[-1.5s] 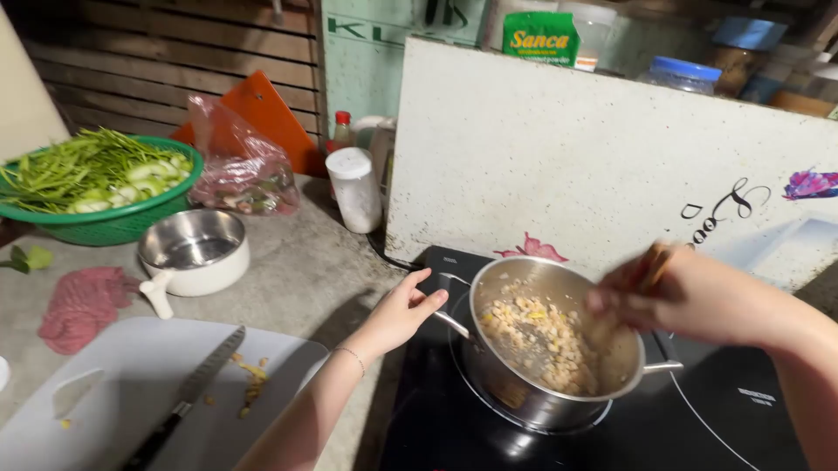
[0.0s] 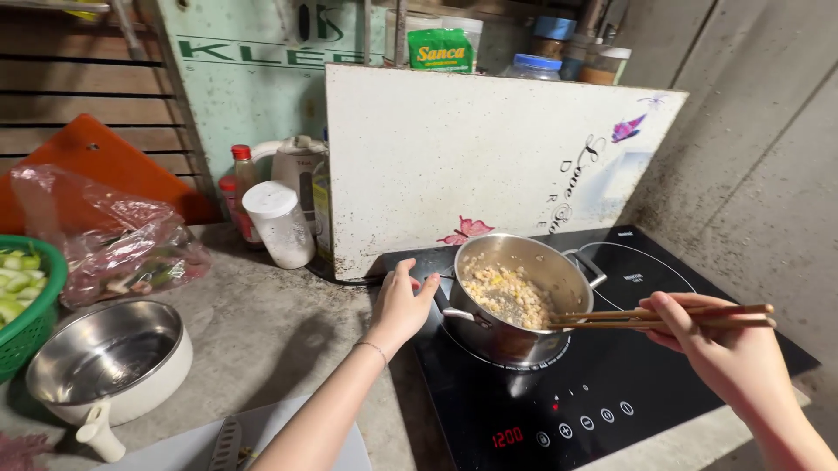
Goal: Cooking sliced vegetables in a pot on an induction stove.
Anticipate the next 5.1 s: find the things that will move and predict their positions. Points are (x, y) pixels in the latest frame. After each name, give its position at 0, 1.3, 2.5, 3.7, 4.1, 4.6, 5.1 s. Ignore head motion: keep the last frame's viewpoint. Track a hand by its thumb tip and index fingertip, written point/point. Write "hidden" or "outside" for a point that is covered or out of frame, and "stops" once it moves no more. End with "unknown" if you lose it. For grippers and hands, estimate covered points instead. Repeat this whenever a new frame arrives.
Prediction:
pair of wooden chopsticks: (661, 318) hidden hidden (325, 428) stops
green plastic colander basket of greens: (18, 301) outside outside (357, 243) (325, 259) (377, 215) (420, 205)
pale green gourd slices: (17, 281) (17, 281) outside (401, 269) (369, 283) (417, 244) (459, 234)
left hand: (434, 275)/(408, 262) outside outside (298, 301)/(286, 298) (271, 317)/(261, 312) (330, 268)/(316, 261) (368, 249)/(371, 245)

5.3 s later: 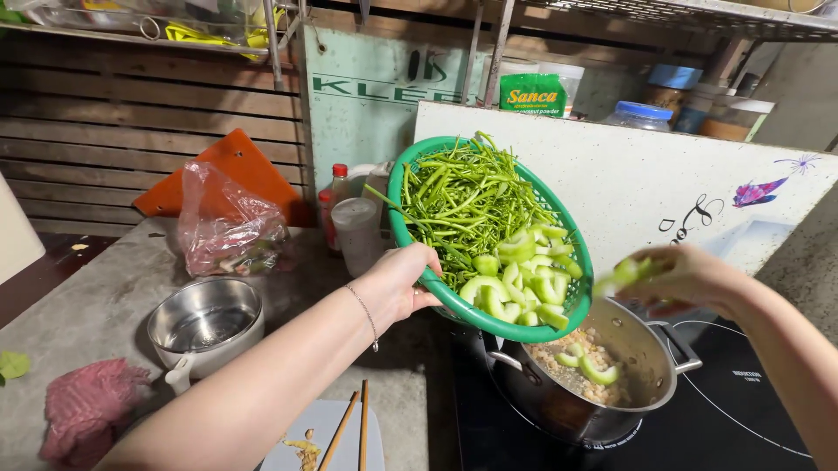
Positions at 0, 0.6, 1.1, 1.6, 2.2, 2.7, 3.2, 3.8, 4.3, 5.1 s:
green plastic colander basket of greens: (488, 238) (507, 230) (515, 234) (520, 237) (517, 241) (522, 243) (522, 240) (514, 231) (495, 228) (514, 233)
pale green gourd slices: (524, 277) (542, 272) (554, 281) (558, 274) (551, 286) (554, 288) (556, 288) (550, 274) (529, 276) (541, 288)
left hand: (432, 269)/(435, 267) (464, 264)/(442, 253) (470, 265)/(447, 252) (475, 268)/(448, 255) (466, 270)/(444, 257) (471, 271)/(448, 257) (472, 268)/(450, 254) (465, 260)/(442, 246) (446, 256)/(423, 243) (461, 255)/(435, 243)
right hand: (623, 294)/(617, 261) (545, 319)/(540, 281) (616, 306)/(594, 273) (532, 319)/(535, 309) (547, 271)/(551, 242) (543, 329)/(543, 280) (565, 323)/(571, 292) (584, 304)/(584, 287) (588, 274)/(587, 269) (543, 294)/(563, 272)

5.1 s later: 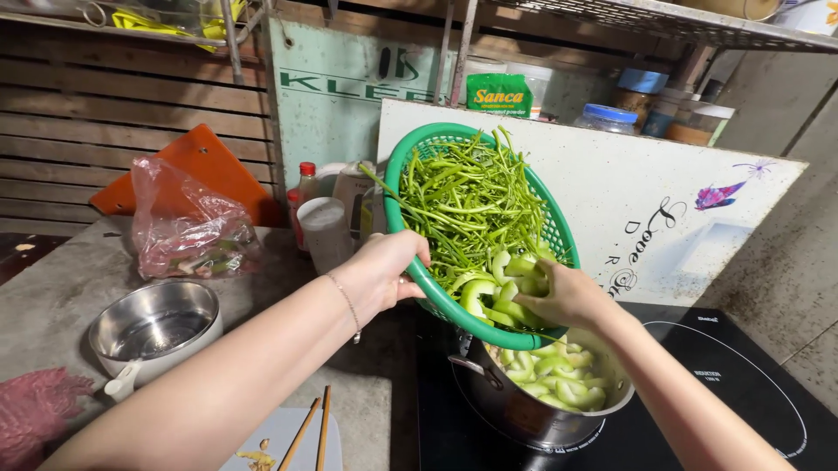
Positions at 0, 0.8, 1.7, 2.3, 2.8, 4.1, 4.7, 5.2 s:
green plastic colander basket of greens: (481, 234) (489, 228) (488, 232) (473, 234) (469, 241) (465, 244) (470, 244) (476, 234)
pale green gourd slices: (508, 290) (516, 287) (564, 380) stops
left hand: (426, 257)/(402, 244) (440, 255)/(417, 244) (434, 256)/(409, 244) (417, 259)/(401, 250) (409, 266)/(389, 254) (398, 267)/(381, 256) (403, 266)/(386, 254) (413, 259)/(392, 245)
right hand: (511, 297)/(532, 274) (511, 304)/(523, 258) (484, 291)/(491, 278) (553, 262)/(566, 242) (508, 288)/(550, 272) (516, 302)/(522, 293) (536, 337)/(509, 328) (519, 329)/(513, 322)

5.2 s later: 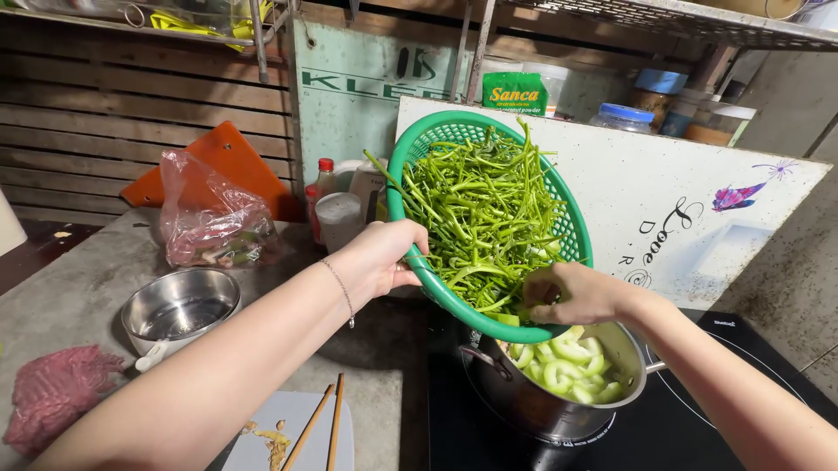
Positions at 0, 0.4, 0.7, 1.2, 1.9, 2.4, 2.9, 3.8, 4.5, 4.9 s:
green plastic colander basket of greens: (488, 226) (494, 229) (482, 230) (469, 229) (453, 251) (454, 257) (451, 252) (435, 262) (199, 258) (111, 281)
left hand: (427, 249)/(406, 237) (430, 250)/(412, 240) (409, 249)/(411, 247) (408, 255)/(389, 243) (374, 268)/(365, 258) (368, 272)/(358, 261) (364, 273)/(356, 265) (344, 278)/(340, 272) (9, 327)/(38, 318) outside
right hand: (528, 320)/(522, 314) (533, 309)/(532, 309) (618, 251)/(606, 266) (478, 341)/(481, 325) (603, 262)/(604, 257) (532, 281)/(548, 265) (540, 265)/(549, 252) (523, 276)/(516, 268) (375, 408)/(353, 404) unknown

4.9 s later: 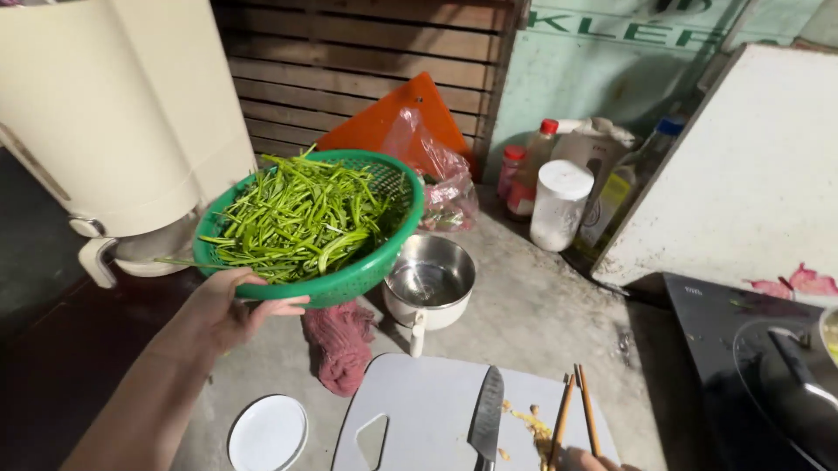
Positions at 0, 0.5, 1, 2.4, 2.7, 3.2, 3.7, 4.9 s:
pair of wooden chopsticks: (576, 429) (576, 470) outside outside outside outside outside outside
green plastic colander basket of greens: (309, 228) (311, 222) (305, 201) stops
left hand: (259, 284)/(277, 293) (281, 267)/(288, 275) (390, 274)/(351, 237) (775, 348)/(745, 327) (775, 349)/(746, 329) (805, 348)/(755, 330) (803, 348)/(758, 330) (780, 350)/(751, 329)

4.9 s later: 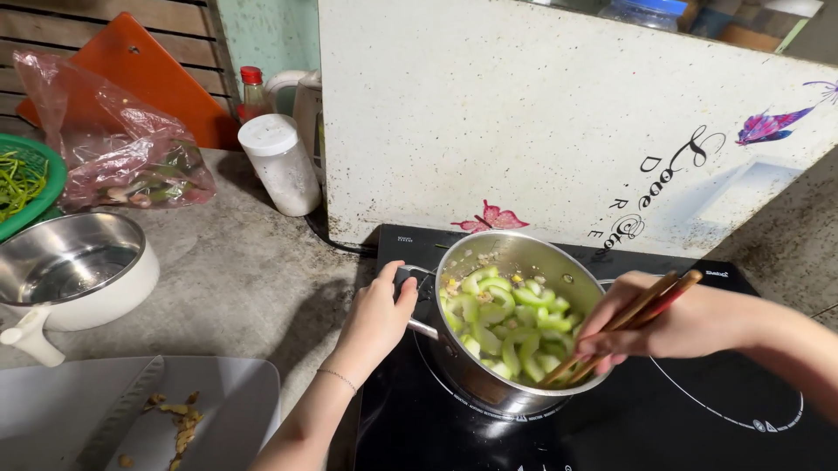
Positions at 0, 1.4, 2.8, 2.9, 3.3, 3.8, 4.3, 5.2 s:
pair of wooden chopsticks: (622, 328) (614, 246) (624, 246) (571, 277) (565, 250) (646, 283) (502, 279) (565, 280)
right hand: (597, 351)/(581, 353) (591, 249)/(576, 254) (578, 264)/(560, 265) (532, 287)/(517, 291) (541, 256)/(534, 257) (616, 296)/(605, 296) (484, 288)/(477, 286) (544, 288)/(527, 292)

